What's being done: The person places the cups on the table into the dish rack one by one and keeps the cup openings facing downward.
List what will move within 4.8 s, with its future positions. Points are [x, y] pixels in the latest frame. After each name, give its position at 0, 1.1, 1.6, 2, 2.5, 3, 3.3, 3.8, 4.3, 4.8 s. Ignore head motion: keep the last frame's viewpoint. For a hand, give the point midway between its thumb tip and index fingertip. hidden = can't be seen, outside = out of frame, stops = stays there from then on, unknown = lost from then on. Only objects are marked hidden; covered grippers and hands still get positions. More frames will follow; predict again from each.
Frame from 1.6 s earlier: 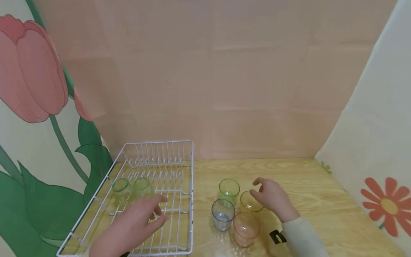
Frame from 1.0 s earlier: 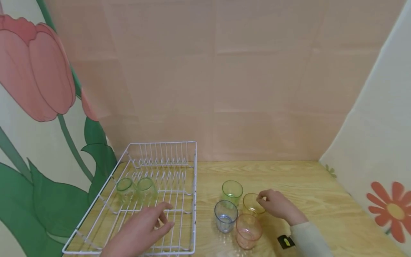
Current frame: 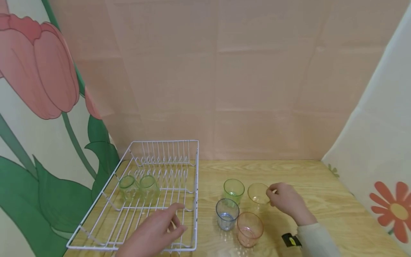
yellow transparent cup: [258, 197] [241, 191] [228, 202] [225, 203] [223, 203] [219, 202] [215, 201] [213, 200] stops
left hand: [198, 220] [224, 204] [228, 201] [227, 201] [227, 203] [220, 198] [217, 193] [215, 193] [216, 193] [219, 196]
right hand: [277, 193] [257, 185] [245, 194] [244, 190] [243, 189] [237, 194] [235, 196] [232, 201] [231, 200] [230, 197]

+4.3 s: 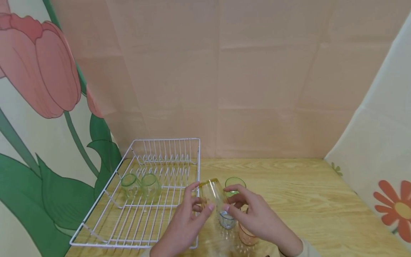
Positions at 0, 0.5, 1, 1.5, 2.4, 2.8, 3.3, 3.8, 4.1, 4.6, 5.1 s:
yellow transparent cup: [213, 197] [214, 198] [213, 198] [212, 200] [212, 201] [212, 202] [212, 202] [211, 202] [204, 199] [180, 184] [169, 180]
left hand: [218, 192] [221, 195] [218, 191] [218, 192] [218, 193] [221, 195] [223, 197] [221, 197] [214, 194] [189, 180] [177, 175]

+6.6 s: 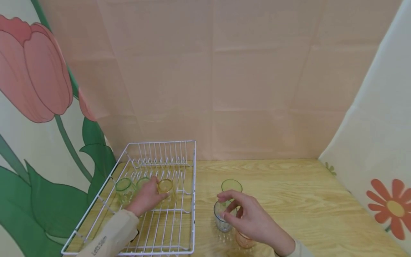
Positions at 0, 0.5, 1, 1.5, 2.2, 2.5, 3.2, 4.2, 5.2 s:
green transparent cup: [231, 192] [231, 192] [231, 192] [231, 192] [231, 192] [231, 192] [232, 192] [229, 185] [215, 203]
left hand: [175, 191] [173, 187] [173, 186] [169, 179] [185, 210] [189, 217] [197, 222] [208, 202] [216, 199]
right hand: [228, 206] [228, 207] [228, 208] [244, 192] [250, 181] [249, 183] [248, 187] [245, 181] [233, 190]

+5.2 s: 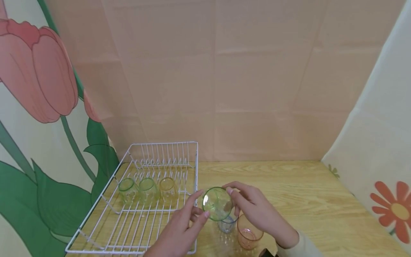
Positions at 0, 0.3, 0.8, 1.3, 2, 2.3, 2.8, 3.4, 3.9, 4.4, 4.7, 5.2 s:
green transparent cup: [216, 203] [216, 203] [211, 201] [210, 201] [209, 200] [209, 201] [209, 202] [209, 204] [208, 206] stops
right hand: [235, 190] [234, 190] [231, 193] [230, 195] [227, 198] [227, 200] [226, 198] [225, 201] [223, 203] [222, 205] stops

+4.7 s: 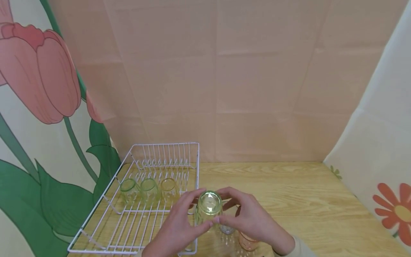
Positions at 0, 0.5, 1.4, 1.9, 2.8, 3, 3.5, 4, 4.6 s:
green transparent cup: [209, 208] [208, 209] [208, 211] [196, 208] [161, 202] [156, 201] [146, 199] [136, 202] [129, 206]
left hand: [222, 205] [222, 204] [223, 209] [209, 207] [173, 197] [166, 196] [155, 196] [144, 196] [136, 204]

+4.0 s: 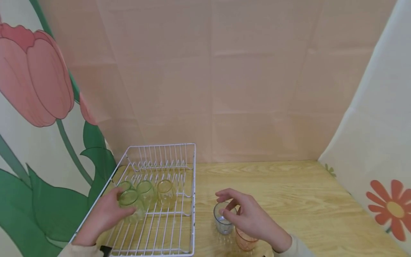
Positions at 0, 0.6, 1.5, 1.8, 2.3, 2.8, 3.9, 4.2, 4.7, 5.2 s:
green transparent cup: [132, 204] [125, 209] [122, 212] [122, 213] [121, 213] stops
left hand: [140, 199] [132, 206] [129, 212] [130, 210] [129, 209] [128, 205] [141, 198] [167, 205] [192, 211] [198, 217]
right hand: [226, 203] [226, 204] [226, 205] [226, 205] [226, 206] [226, 205] [241, 200] [241, 204] [242, 209] [240, 211]

